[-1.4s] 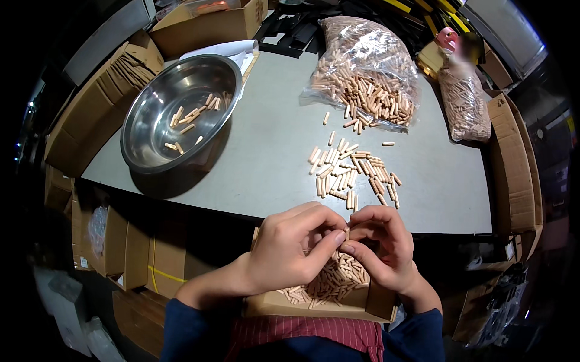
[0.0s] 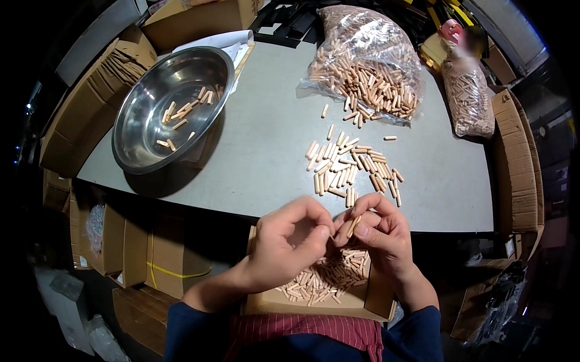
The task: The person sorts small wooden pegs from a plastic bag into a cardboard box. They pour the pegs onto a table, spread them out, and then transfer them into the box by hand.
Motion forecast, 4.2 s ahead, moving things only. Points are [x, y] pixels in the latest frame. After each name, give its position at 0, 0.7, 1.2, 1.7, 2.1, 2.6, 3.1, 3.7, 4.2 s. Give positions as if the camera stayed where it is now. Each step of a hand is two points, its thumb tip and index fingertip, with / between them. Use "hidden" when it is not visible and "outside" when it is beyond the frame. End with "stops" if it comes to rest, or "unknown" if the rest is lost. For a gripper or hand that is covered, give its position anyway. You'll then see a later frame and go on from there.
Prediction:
bunch of loose wooden pegs: [351, 168] [351, 168] [351, 168] [355, 168] [355, 186] [361, 186] [361, 186] [359, 199] hidden
left hand: [324, 230]/[326, 227] [142, 188]/[146, 209] [268, 178]/[275, 160] [326, 190]/[315, 131] [327, 188]/[326, 144] [287, 170]/[307, 147] [288, 192]/[309, 175] [325, 187]/[355, 163] [292, 169]/[304, 149]
right hand: [357, 233]/[351, 212] [357, 260]/[345, 252] [389, 167]/[382, 154] [401, 164]/[394, 138] [393, 179]/[376, 158] [408, 202]/[404, 180] [409, 212]/[400, 186] [378, 196]/[361, 163] [383, 155]/[374, 135]

